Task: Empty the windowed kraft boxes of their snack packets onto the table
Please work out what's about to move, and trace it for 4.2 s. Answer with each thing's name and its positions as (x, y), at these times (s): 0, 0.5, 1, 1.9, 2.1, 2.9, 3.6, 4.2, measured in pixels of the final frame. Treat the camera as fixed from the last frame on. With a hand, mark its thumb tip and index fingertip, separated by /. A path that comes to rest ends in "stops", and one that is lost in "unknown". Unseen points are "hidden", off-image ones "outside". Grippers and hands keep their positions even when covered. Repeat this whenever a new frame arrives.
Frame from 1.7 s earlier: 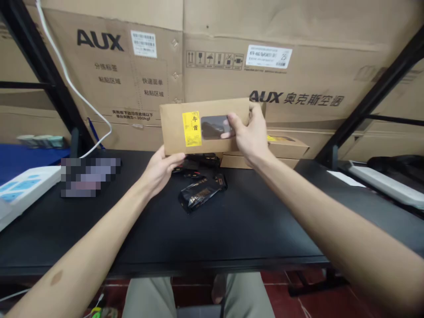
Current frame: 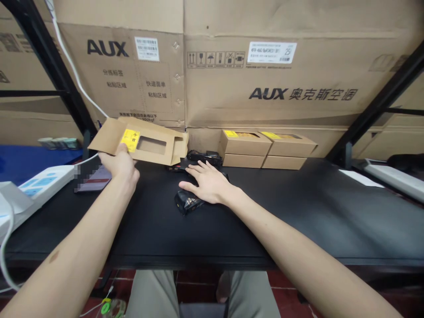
windowed kraft box with yellow label: hidden hidden (150, 154) (158, 157) (162, 156) (159, 158) (140, 156) (140, 156)
windowed kraft box with yellow label: (246, 142) (246, 142) (246, 142) (246, 142) (246, 142) (246, 142) (244, 141) (252, 133)
bunch of black snack packets: (197, 181) (203, 181) (205, 181) (204, 180) (204, 180) (203, 182) (211, 180) (220, 177)
right hand: (178, 184)/(185, 169) (188, 178)/(196, 169) (192, 178)/(201, 170) (195, 178)/(202, 169) (195, 178)/(202, 169) (203, 167)/(207, 160) (244, 157)/(247, 138) (244, 146)/(254, 128)

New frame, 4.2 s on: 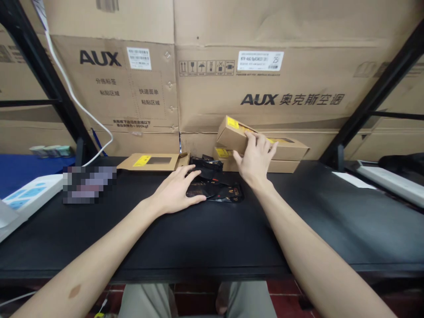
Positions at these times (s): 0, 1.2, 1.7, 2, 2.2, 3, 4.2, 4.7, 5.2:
windowed kraft box with yellow label: (244, 139) (197, 146) (186, 145) (188, 149) (184, 151) stops
bunch of black snack packets: (213, 183) (206, 195) stops
bunch of yellow snack packets: hidden (201, 138) (191, 141) (191, 147) (187, 151) (186, 151) (187, 153) stops
left hand: (205, 197)/(201, 172) (176, 140)/(189, 142) (169, 151)/(178, 145) (170, 149)/(174, 148) (170, 148)/(174, 146) (170, 143)/(169, 143) (170, 142)/(166, 143) (170, 141)/(165, 141) (166, 139)/(167, 140)
right hand: (237, 151)/(246, 133) (201, 164)/(196, 148) (227, 142)/(222, 138) (218, 146)/(215, 143) (213, 149)/(213, 144) (216, 149)/(215, 145) (218, 148)/(213, 147) (207, 159)/(200, 155) (207, 153)/(201, 158)

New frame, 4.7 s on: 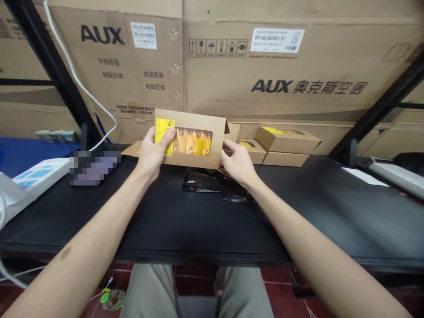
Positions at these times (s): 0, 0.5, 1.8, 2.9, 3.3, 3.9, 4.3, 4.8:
windowed kraft box with yellow label: (191, 140) (192, 139) (194, 147) (207, 145) (206, 140) (223, 122) (231, 101) (231, 90)
bunch of yellow snack packets: (193, 142) (195, 142) (203, 151) (218, 147) (214, 143) (232, 122) (226, 113) (210, 142)
left hand: (176, 126)/(170, 127) (172, 123)/(172, 126) (186, 144)/(169, 130) (184, 138)/(178, 119) (174, 124)/(172, 112) (194, 119)/(196, 119) (196, 128)/(199, 133) (188, 141)/(189, 139)
right hand: (213, 147)/(206, 143) (214, 140)/(207, 146) (220, 136)/(217, 133) (235, 126)/(232, 125) (234, 124)/(229, 122) (243, 104)/(247, 107) (230, 79)/(240, 80) (227, 75)/(243, 67)

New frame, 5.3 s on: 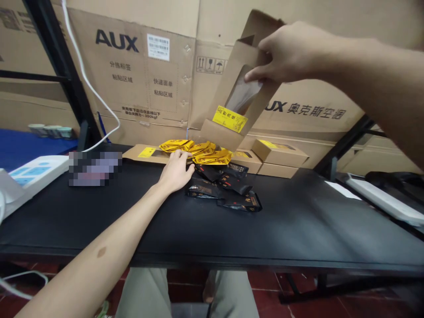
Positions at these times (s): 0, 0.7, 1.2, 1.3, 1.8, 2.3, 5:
windowed kraft box with yellow label: (242, 88) (247, 91) (250, 77) (236, 90) (170, 113) (126, 126) hidden
bunch of yellow snack packets: (199, 151) (199, 151) (199, 151) (199, 151) (199, 151) (195, 150) (206, 163)
left hand: (192, 164)/(192, 157) (195, 168)/(193, 163) (198, 165)/(196, 159) (197, 152)/(194, 146) (144, 126)/(148, 124) (117, 138)/(100, 130) unknown
right hand: (242, 77)/(268, 68) (250, 81)/(261, 76) (260, 55)/(277, 51) (248, 75)/(258, 67) (192, 121)/(195, 118) (173, 149)/(175, 140) (181, 161)/(190, 157)

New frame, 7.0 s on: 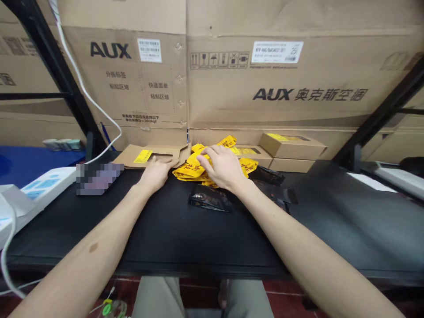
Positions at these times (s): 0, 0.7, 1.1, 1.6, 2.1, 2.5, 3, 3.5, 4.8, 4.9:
windowed kraft box with yellow label: (154, 157) (147, 161) (148, 161) (155, 160) (141, 151) stops
windowed kraft box with yellow label: (252, 155) (252, 155) (252, 155) (248, 157) (255, 146) (257, 133) (279, 116) (211, 129) (181, 137) (184, 139)
left hand: (164, 170)/(178, 161) (168, 172)/(173, 166) (169, 171)/(176, 166) (172, 172)/(172, 171) (173, 174)/(178, 170) (171, 171)/(174, 169) (176, 163)/(173, 166) (172, 134)/(179, 140) (160, 134)/(168, 130) (163, 136)/(169, 132)
right hand: (197, 158)/(201, 157) (190, 178)/(191, 172) (237, 134)/(237, 134) (251, 165)/(248, 154) (252, 156)/(253, 145) (258, 146)/(258, 135) (271, 133)/(274, 122) (217, 153)/(210, 145) (195, 173)/(205, 175) (198, 168)/(208, 172)

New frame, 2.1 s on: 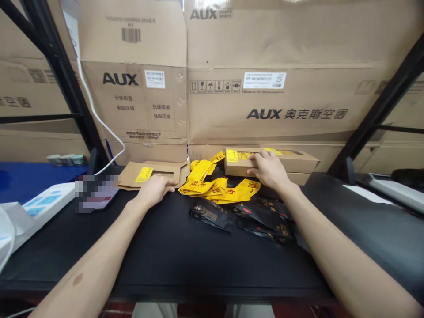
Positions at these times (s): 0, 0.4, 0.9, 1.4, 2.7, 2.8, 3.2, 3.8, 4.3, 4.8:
windowed kraft box with yellow label: (250, 162) (251, 150) (269, 137) (206, 152) (180, 154) (183, 156) (188, 157) (192, 167) (192, 167) (186, 163)
bunch of yellow snack packets: (213, 183) (213, 183) (213, 183) (213, 183) (209, 184) (209, 184) (214, 191) stops
left hand: (173, 188)/(178, 184) (170, 185)/(174, 183) (175, 177)/(173, 180) (173, 151)/(179, 155) (162, 151)/(169, 147) (164, 152)/(170, 149) (166, 154)/(173, 149) (171, 154)/(175, 152) (175, 157)/(176, 154) (172, 156)/(170, 152)
right hand: (249, 169)/(249, 159) (254, 160)/(253, 150) (265, 149)/(267, 138) (216, 168)/(208, 160) (194, 188)/(204, 189) (198, 183)/(207, 186) (227, 163)/(226, 162) (218, 169)/(218, 161) (229, 167)/(225, 149) (226, 163)/(225, 154)

